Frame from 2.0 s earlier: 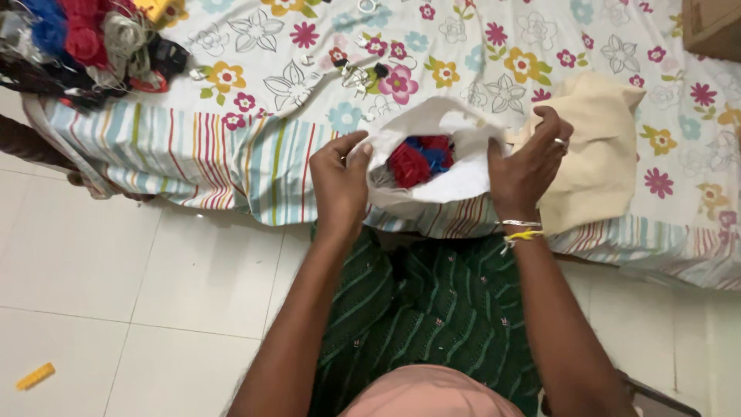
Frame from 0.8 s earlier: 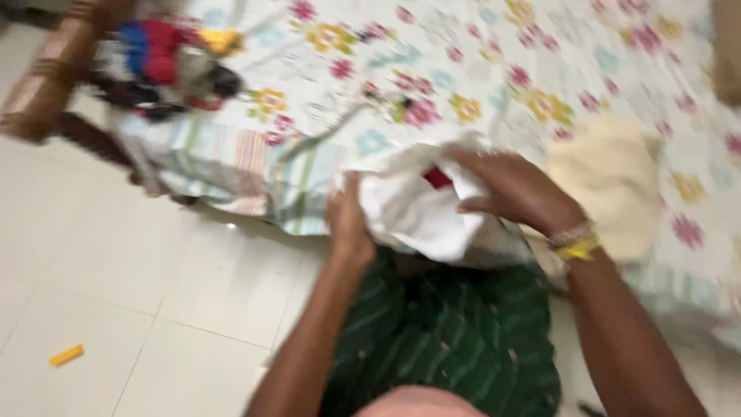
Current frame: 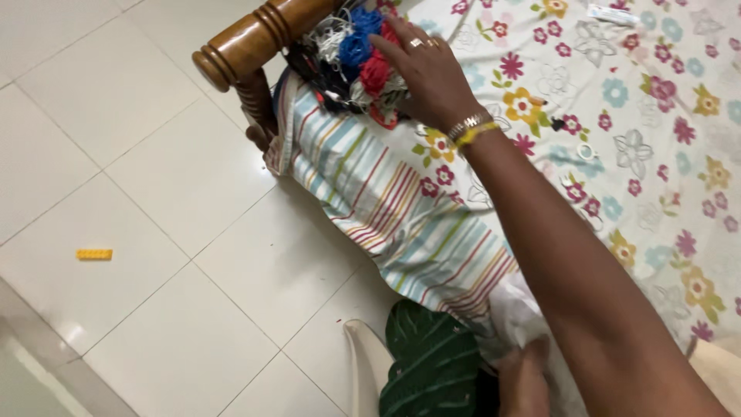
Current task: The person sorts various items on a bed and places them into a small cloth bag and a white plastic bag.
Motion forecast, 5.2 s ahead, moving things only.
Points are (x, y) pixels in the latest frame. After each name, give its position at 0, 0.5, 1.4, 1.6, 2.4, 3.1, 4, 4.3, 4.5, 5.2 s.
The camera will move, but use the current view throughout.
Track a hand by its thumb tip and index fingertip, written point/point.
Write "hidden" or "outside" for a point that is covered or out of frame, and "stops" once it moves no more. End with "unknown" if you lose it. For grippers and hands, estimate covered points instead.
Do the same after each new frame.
white bag: (527, 324) (628, 292) (598, 357) (624, 363) (657, 371) (638, 396) (626, 390) (603, 370) (585, 363) (618, 368)
red cord bundle: (376, 70) (412, 35) (616, 211) (615, 251) (597, 240) (608, 361) hidden hidden hidden hidden
blue cord bundle: (359, 41) (386, 15) (581, 181) (593, 199) (564, 200) (564, 200) (564, 200) (564, 200) (560, 194) (624, 228)
white cord bundle: hidden hidden hidden (614, 229) (582, 228) stops
white cord bundle: (332, 42) hidden hidden (547, 201) stops
blue cord bundle: hidden hidden (522, 160) (536, 168) (507, 166) stops
black RCA cable bundle: (318, 79) (323, 65) (496, 207) (522, 214) (500, 215) stops
left hand: (540, 332)/(547, 344) (541, 324)/(549, 330) (562, 351)/(572, 347) (574, 348)/(579, 345) (624, 357)/(639, 362) (606, 355)/(632, 359) (557, 339)/(566, 341) (573, 350)/(583, 354) (560, 334)/(572, 338) (578, 347)/(591, 339)
right hand: (394, 105)/(376, 36) (332, 104)/(328, 27) (531, 232)/(528, 205) (647, 232)/(644, 208) (634, 256)/(630, 240) outside/(641, 361) outside (648, 285)/(640, 268) (572, 219)/(595, 201) (644, 249)/(632, 223)

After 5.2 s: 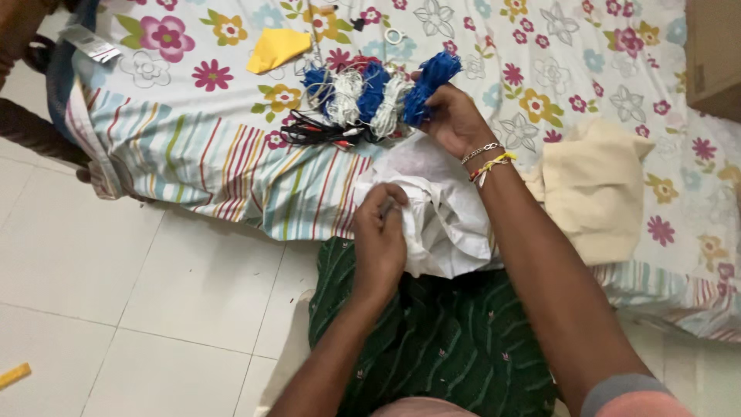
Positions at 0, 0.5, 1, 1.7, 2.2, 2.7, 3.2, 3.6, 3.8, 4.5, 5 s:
white bag: (431, 208) (446, 192) (453, 192) (435, 207) (432, 203) (452, 186) (441, 190) (434, 200) (430, 206) (417, 204) (443, 205)
blue cord bundle: (428, 88) (538, 186) (467, 192) hidden hidden hidden hidden hidden hidden hidden hidden
white cord bundle: (390, 104) (390, 104) (390, 104) (394, 108) (417, 104) (456, 221) hidden hidden hidden hidden hidden
blue cord bundle: (372, 90) (372, 90) (372, 90) (372, 90) (372, 90) (372, 90) (372, 90) (372, 90) (372, 90) (392, 73) (470, 68)
left hand: (396, 210)/(401, 198) (426, 217)/(419, 166) (417, 225)/(417, 168) (414, 235)/(418, 196) (408, 227)/(405, 186) (413, 225)/(409, 164) (423, 237)/(423, 179) (433, 248)/(439, 199) (424, 242)/(429, 198) (412, 233)/(411, 190) (411, 233)/(413, 186)
right hand: (430, 98)/(416, 80) (534, 223)/(519, 188) (484, 200)/(490, 181) (411, 105)/(396, 90) (431, 103)/(420, 83) (455, 253)/(457, 212) (458, 195)/(464, 181) (467, 131)/(460, 125) (401, 110)/(400, 105) (398, 81)/(412, 68) (485, 89)/(485, 39)

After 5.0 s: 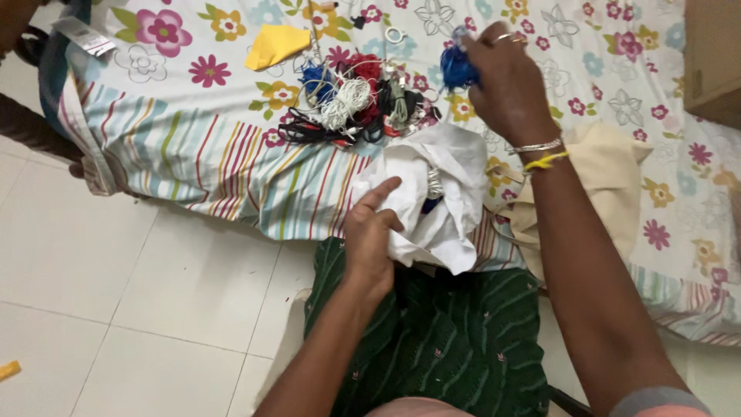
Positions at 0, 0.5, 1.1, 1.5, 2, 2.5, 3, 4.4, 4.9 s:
white bag: (431, 199) (426, 177) (426, 188) (419, 188) (406, 187) (419, 186) (448, 204) (409, 183) (401, 196)
blue cord bundle: (459, 65) (453, 181) hidden hidden hidden hidden hidden hidden hidden
white cord bundle: (346, 102) (346, 102) (346, 102) (346, 102) (346, 102) (346, 102) (346, 102) (346, 102) (332, 107)
grey USB cable: (397, 102) (397, 102) (397, 102) (397, 102) (395, 81) (449, 68) (549, 135) (488, 115) (488, 115)
left hand: (399, 226)/(402, 181) (398, 215)/(398, 143) (422, 250)/(450, 187) (431, 256)/(462, 210) (434, 254)/(463, 213) (422, 242)/(445, 194) (410, 223)/(417, 150) (426, 250)/(464, 223) (424, 251)/(455, 227)
right hand: (473, 85)/(472, 36) (486, 196)/(453, 163) (435, 190)/(431, 166) (478, 132)/(464, 131) (387, 103)/(403, 91) (451, 88)/(452, 71) (547, 151)/(515, 124) (416, 95)/(428, 71) (349, 102)/(332, 88)

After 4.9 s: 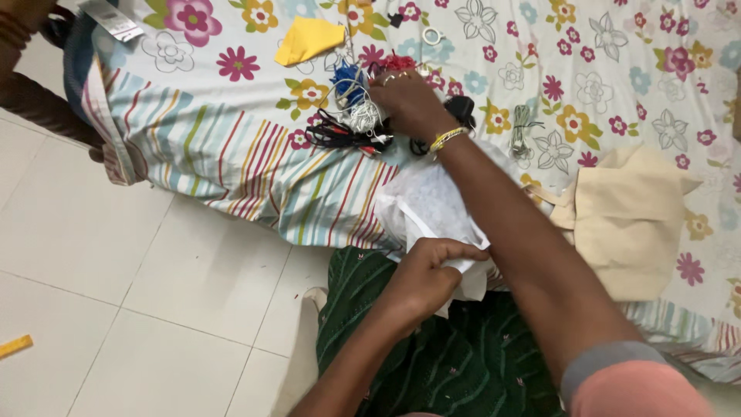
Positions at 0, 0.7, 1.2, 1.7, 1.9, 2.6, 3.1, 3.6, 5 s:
white bag: (434, 220) (464, 231) (474, 240) (457, 229) (456, 232) (435, 240) (466, 242) (475, 230) (432, 242)
white cord bundle: (366, 115) (553, 42) (452, 218) hidden hidden hidden hidden hidden hidden
red cord bundle: (397, 67) (397, 67) (397, 67) (397, 67) (397, 67) (407, 76) (528, 77) (460, 216) hidden
blue cord bundle: (348, 86) (348, 86) (348, 86) (348, 86) (348, 86) (348, 86) (348, 86) (348, 86) (372, 88)
left hand: (453, 281)/(488, 260) (457, 261)/(477, 202) (432, 272)/(453, 183) (462, 275)/(482, 212) (453, 273)/(463, 213) (425, 258)/(425, 211) (430, 249)/(430, 189) (432, 262)/(440, 183) (425, 260)/(411, 211)
right hand: (386, 112)/(370, 97) (540, 79)/(553, 47) (457, 251)/(451, 211) (479, 262)/(487, 245) (523, 194)/(506, 178) (403, 100)/(435, 77) (552, 96)/(552, 66) (461, 241)/(462, 208) (372, 113)/(393, 91)

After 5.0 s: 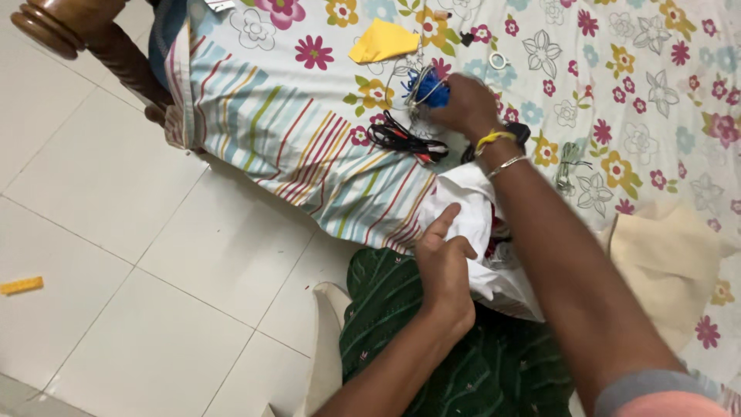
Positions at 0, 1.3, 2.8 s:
white bag: (477, 237) (515, 210) (502, 222)
blue cord bundle: (430, 88) (523, 193) hidden
black RCA cable bundle: (405, 140) (405, 140) (389, 134)
left hand: (470, 253)/(458, 207) (505, 236)/(514, 177) (453, 230)/(429, 202)
right hand: (424, 112)/(446, 95) (517, 227)/(513, 198) (399, 156)/(398, 140)

